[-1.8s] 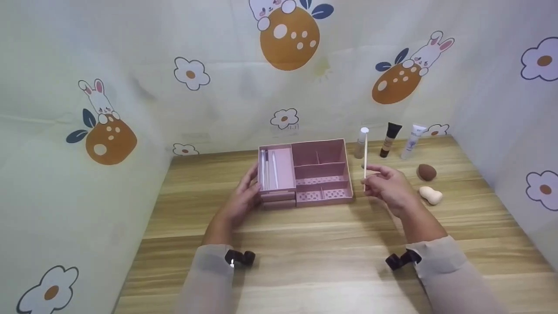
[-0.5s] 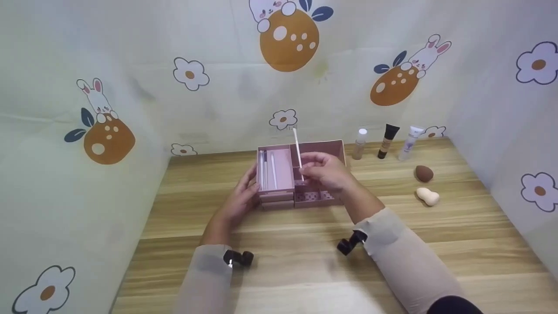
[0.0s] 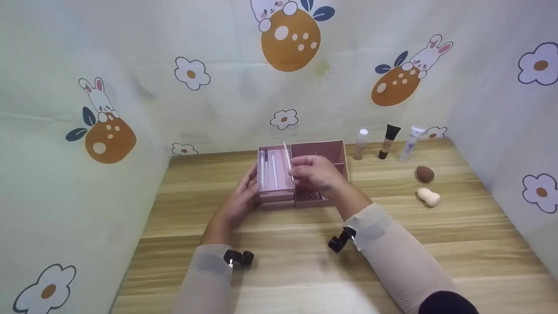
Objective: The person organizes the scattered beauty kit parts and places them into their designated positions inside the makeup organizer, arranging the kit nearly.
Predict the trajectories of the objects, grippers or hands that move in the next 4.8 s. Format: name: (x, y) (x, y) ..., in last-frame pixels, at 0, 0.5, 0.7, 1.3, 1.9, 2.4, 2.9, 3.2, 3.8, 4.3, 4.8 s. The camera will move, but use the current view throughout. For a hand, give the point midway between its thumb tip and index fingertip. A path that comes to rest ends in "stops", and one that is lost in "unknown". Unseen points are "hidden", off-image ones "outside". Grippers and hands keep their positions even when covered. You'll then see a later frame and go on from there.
right hand: (286, 170) (284, 172) (283, 171) (285, 171) (301, 167) (328, 167) (359, 175) (376, 177) (407, 178) (428, 181) (435, 186)

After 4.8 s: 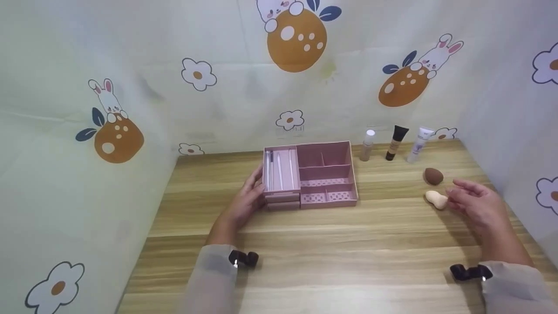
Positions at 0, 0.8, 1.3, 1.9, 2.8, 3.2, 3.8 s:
cream gourd-shaped makeup sponge: (437, 200) (436, 199) (417, 192) (379, 187) (337, 185) (324, 186) (316, 192)
right hand: (444, 189) (436, 201) (419, 194) (380, 188) (340, 186) (327, 186) (318, 191)

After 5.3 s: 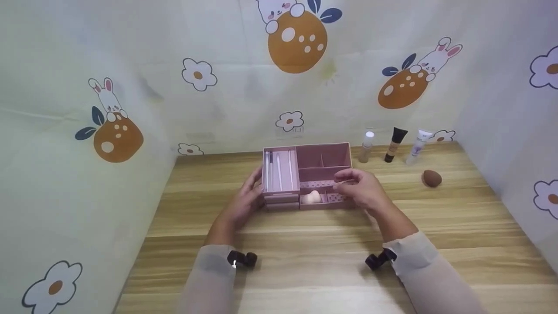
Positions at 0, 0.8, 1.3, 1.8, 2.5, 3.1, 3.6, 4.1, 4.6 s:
brown egg-shaped makeup sponge: (432, 178) (432, 178) (432, 178) (432, 178) (431, 178) (432, 177) (422, 170) (393, 170) (367, 171)
right hand: (332, 185) (390, 172) (413, 173) (428, 172) (432, 177) (431, 179) (421, 172) (396, 171) (370, 173)

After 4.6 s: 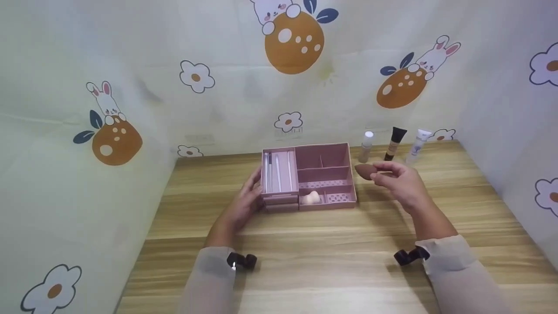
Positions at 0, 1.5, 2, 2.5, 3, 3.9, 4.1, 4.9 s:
brown egg-shaped makeup sponge: (366, 171) (337, 193) stops
right hand: (369, 173) (340, 194) (338, 196) (345, 192) (351, 188) (403, 159) (416, 150) (424, 127)

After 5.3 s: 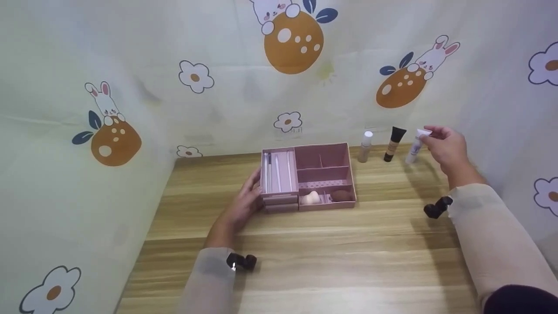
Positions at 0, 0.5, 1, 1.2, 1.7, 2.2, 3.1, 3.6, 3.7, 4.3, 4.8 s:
white cosmetic tube: (417, 146) (418, 147) (415, 147) (408, 146) (383, 138) (352, 134) (309, 151) (303, 156) stops
right hand: (417, 134) (421, 134) (418, 133) (411, 131) (385, 123) (352, 118) (307, 138) (300, 147) (299, 148) (297, 149) (304, 147)

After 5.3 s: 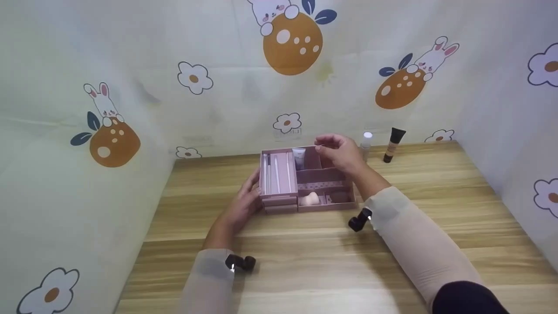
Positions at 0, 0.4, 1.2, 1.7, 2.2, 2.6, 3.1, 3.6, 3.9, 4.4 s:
black and beige foundation tube: (392, 145) (392, 145) (392, 145) (392, 145) (392, 145) (394, 146) (395, 148) (392, 147) (386, 146) (372, 143)
right hand: (313, 147) (336, 145) (385, 148) (398, 143) (401, 136) (395, 136) (396, 137) (393, 136) (388, 134) (371, 129)

